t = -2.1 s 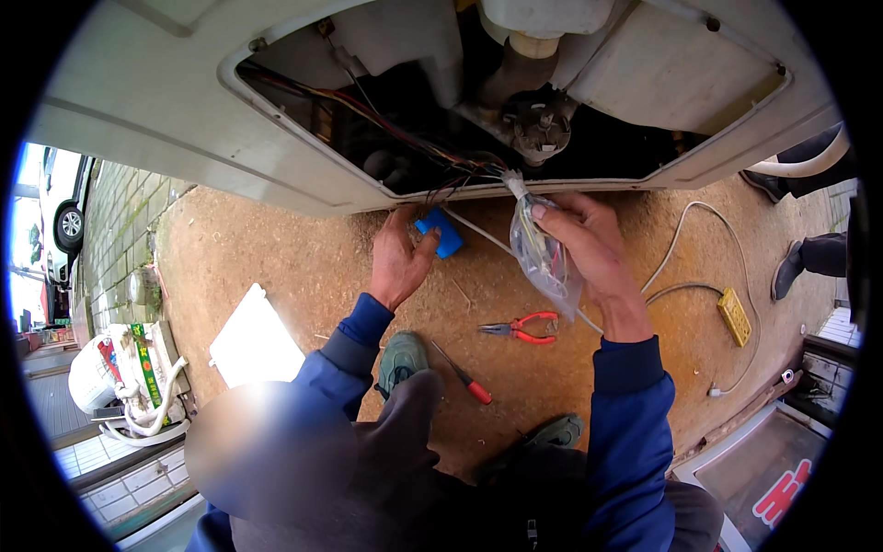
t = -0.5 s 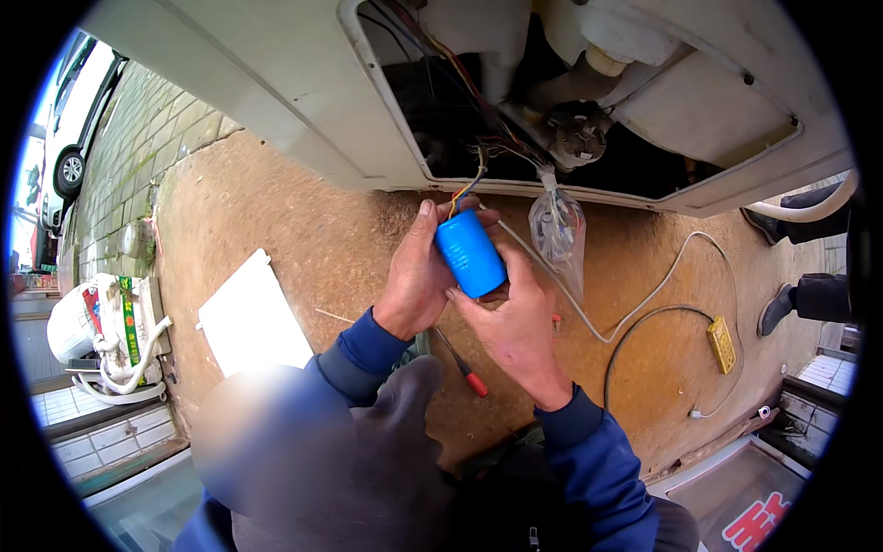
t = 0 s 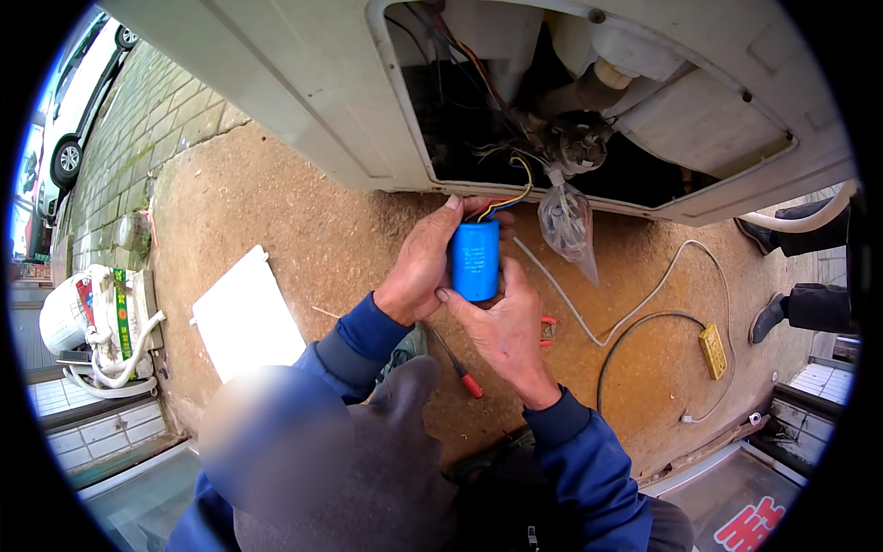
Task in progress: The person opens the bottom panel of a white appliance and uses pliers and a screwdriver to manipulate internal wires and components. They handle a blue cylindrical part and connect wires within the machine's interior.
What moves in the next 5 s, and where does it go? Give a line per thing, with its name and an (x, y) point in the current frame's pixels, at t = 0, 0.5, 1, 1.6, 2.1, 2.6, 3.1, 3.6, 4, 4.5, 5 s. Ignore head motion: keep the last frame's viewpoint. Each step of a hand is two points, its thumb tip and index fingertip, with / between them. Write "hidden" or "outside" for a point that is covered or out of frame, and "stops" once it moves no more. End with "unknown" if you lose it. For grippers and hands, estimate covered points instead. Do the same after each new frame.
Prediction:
blue cylindrical capacitor: (475, 259) (477, 260) (475, 261) (476, 262) (486, 274) (492, 292) (492, 289) (508, 281) (514, 279) (517, 271) (505, 287)
left hand: (453, 194)/(492, 200) (458, 196)/(495, 201) (458, 196)/(496, 203) (459, 201)/(495, 207) (471, 236)/(493, 230) (484, 258)/(501, 246) (496, 280)/(500, 269) (493, 257)/(499, 261) (489, 256)/(495, 256) (487, 254)/(492, 248) (506, 268)/(506, 257)
right hand: (446, 289)/(483, 271) (447, 289)/(480, 271) (446, 290)/(481, 269) (448, 291)/(482, 266) (471, 301)/(483, 270) (497, 329)/(471, 288) (490, 314)/(485, 263) (498, 296)/(499, 250) (504, 303)/(497, 258) (513, 299)/(518, 245) (502, 314)/(502, 281)

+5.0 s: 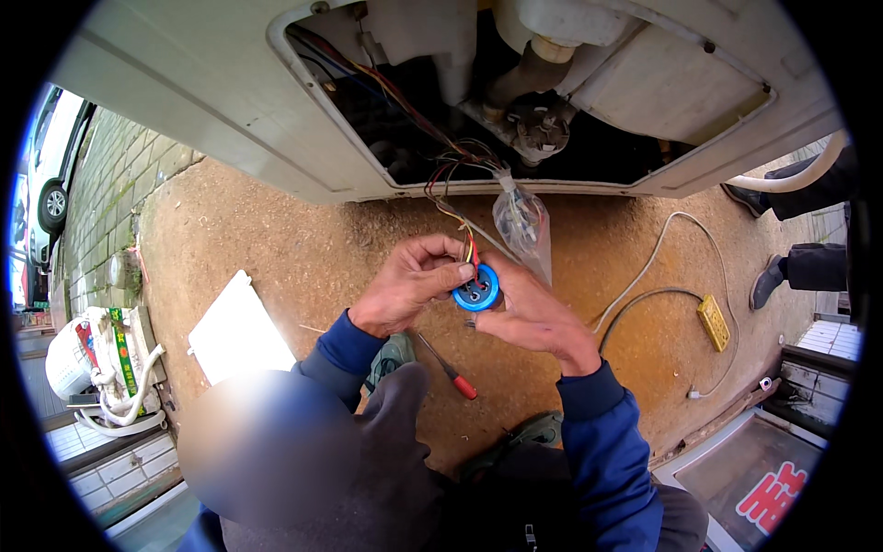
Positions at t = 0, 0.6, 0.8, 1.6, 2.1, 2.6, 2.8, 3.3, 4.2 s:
blue cylindrical capacitor: (476, 287) (467, 290) (436, 301) (404, 286) (391, 278) (412, 326) (425, 338) (427, 319) (445, 310)
red-handled needle-nose pliers: (473, 323) (473, 323) (502, 326) (509, 315) (487, 288) (488, 276) (476, 302) (465, 309) (482, 301)
left hand: (473, 268)/(472, 256) (465, 279)/(453, 273) (439, 270)/(440, 265) (420, 257)/(413, 255) (414, 259)/(409, 252) (412, 277)/(424, 266) (418, 288)/(436, 271) (431, 308)/(438, 293) (445, 249)/(460, 262)
right hand: (476, 315)/(474, 281) (483, 282)/(483, 274) (506, 323)/(510, 303) (506, 329)/(519, 326) (489, 308)/(500, 311) (484, 301)/(489, 307) (473, 323)/(474, 332) (469, 330)/(481, 345) (484, 321)/(493, 336)

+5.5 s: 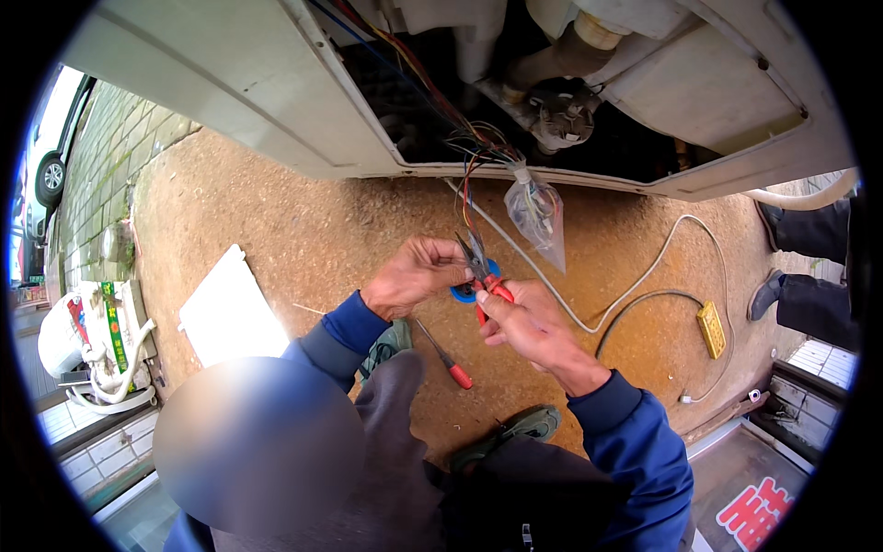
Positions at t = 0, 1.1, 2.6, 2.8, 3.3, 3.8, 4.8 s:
blue cylindrical capacitor: (473, 282) (452, 293) (483, 275) (474, 284) (455, 274) (468, 276) (466, 279)
red-handled needle-nose pliers: (487, 283) (532, 265) (514, 293) (513, 292) (529, 284) (494, 286) (477, 297)
left hand: (472, 275)/(476, 276) (460, 268)/(458, 246) (469, 262)/(467, 241) (467, 259)/(465, 233) (461, 258)/(459, 221) (459, 267)/(466, 231) (451, 290)/(466, 257)
right hand: (481, 295)/(485, 315) (557, 264)/(570, 227) (507, 309)/(517, 306) (512, 306)/(524, 298) (516, 310)/(521, 318) (494, 304)/(478, 312) (471, 305)/(452, 330)

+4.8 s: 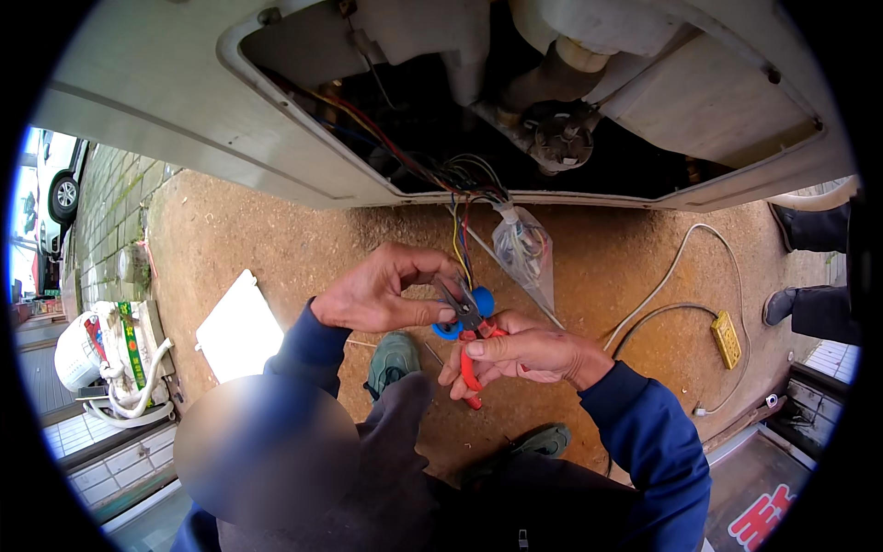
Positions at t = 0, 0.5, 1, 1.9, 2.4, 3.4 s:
blue cylindrical capacitor: (464, 312) (456, 305) (461, 306) (469, 329) (478, 321) (486, 341)
red-handled needle-nose pliers: (475, 331) (460, 335) (467, 333) (509, 359) (516, 364) (516, 364)
left hand: (449, 323)/(464, 290) (436, 316)/(455, 283) (453, 334)/(474, 279) (442, 283)/(464, 272) (449, 263)/(464, 251) (484, 305)/(483, 273)
right hand: (468, 339)/(453, 361) (427, 355)/(454, 370) (434, 350)/(454, 366) (505, 366)/(520, 346) (493, 328)/(487, 287) (483, 317)/(489, 319)

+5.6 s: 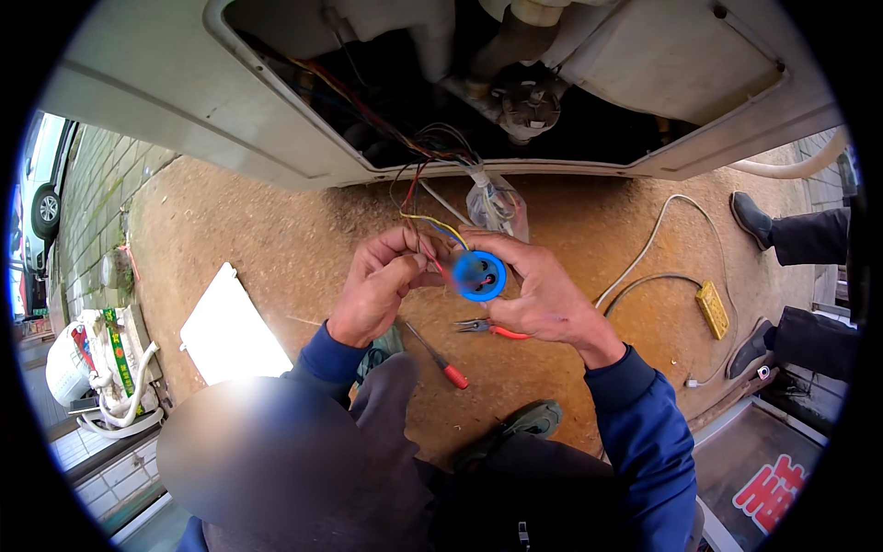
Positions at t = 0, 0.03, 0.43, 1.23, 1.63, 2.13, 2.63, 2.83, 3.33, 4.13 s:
left hand: (423, 257)/(430, 258) (424, 259)/(431, 259) (430, 273)/(440, 261) (474, 271)/(462, 213) (471, 272)/(462, 218) (470, 275)/(466, 222) (475, 280)/(468, 224) (475, 280)/(470, 228) (473, 283)/(472, 226) (482, 283)/(476, 227)
right hand: (489, 302)/(462, 255) (491, 303)/(463, 256) (498, 306)/(461, 254) (512, 266)/(481, 225) (509, 256)/(478, 224) (506, 257)/(481, 234) (515, 260)/(479, 232) (515, 261)/(477, 234) (503, 276)/(475, 234) (510, 253)/(488, 227)

